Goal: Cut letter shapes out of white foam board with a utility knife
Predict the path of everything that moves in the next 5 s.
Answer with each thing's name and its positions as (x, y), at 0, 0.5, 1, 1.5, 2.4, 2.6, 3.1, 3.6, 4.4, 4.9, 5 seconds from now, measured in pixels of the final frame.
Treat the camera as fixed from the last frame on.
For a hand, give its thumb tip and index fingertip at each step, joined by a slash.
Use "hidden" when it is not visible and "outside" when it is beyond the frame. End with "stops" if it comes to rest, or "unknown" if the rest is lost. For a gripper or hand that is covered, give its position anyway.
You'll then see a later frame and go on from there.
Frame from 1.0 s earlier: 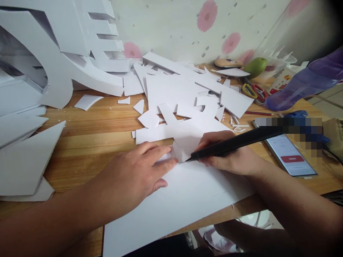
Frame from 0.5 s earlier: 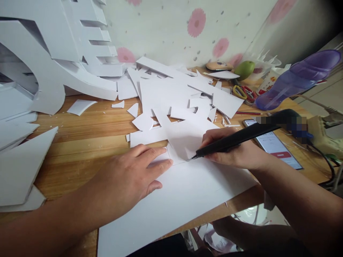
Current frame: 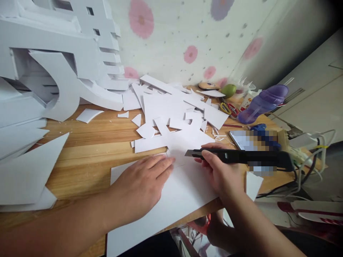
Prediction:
black utility knife: (240, 156) (229, 178) (224, 184) (235, 195) (205, 172) (201, 178) (207, 184) (224, 152) (212, 143) (216, 143) (217, 144)
right hand: (201, 150)/(202, 146) (190, 161)/(194, 154) (189, 163)/(190, 158) (195, 173)/(196, 168) (174, 159)/(174, 151) (173, 159)/(171, 152) (177, 163)/(174, 157) (186, 152)/(185, 144) (184, 153)/(182, 150) (187, 152)/(184, 152) (188, 152)/(186, 152)

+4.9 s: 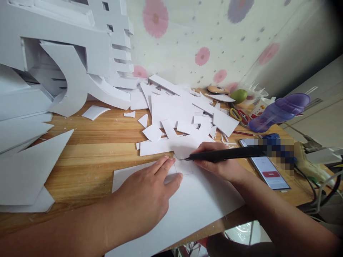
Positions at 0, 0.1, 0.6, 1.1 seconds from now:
black utility knife: (230, 153) (231, 154) (240, 154) (226, 148)
right hand: (197, 160)/(193, 159) (198, 160)/(196, 159) (203, 162)/(201, 160) (202, 163)/(201, 162)

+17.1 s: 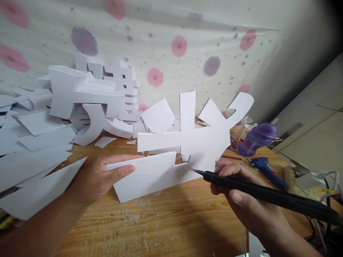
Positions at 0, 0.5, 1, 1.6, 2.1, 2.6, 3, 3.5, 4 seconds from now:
black utility knife: (263, 193) (235, 215) (222, 213) (239, 217) (232, 217) (225, 219) (225, 220) (227, 220) (221, 224)
left hand: (132, 167)/(137, 156) (135, 166)/(141, 155) (135, 166)/(141, 156) (136, 166)/(142, 161) stops
right hand: (231, 192)/(224, 181) (209, 193)/(206, 183) (204, 195)/(198, 184) (206, 193)/(206, 183) (211, 195)/(207, 188) (207, 196)/(200, 187) (207, 196)/(201, 188) (207, 194)/(200, 187) (206, 197)/(197, 191)

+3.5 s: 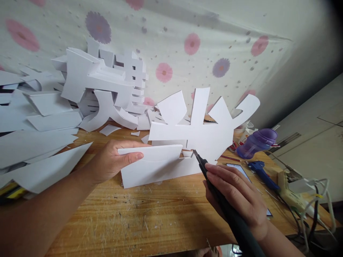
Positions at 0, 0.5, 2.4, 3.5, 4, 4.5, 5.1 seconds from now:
black utility knife: (227, 207) (221, 210) hidden (276, 189) (241, 198) (222, 200) (217, 201)
white foam board sheet with partly cut letter shapes: (192, 143) (191, 143) (193, 180) (164, 157) (164, 147) (165, 143) (166, 142)
left hand: (146, 153)/(149, 149) (146, 153)/(150, 149) (135, 148)/(141, 147) (141, 152)/(149, 144) (147, 157)/(152, 149) (147, 157)/(153, 147) (147, 159)/(154, 149)

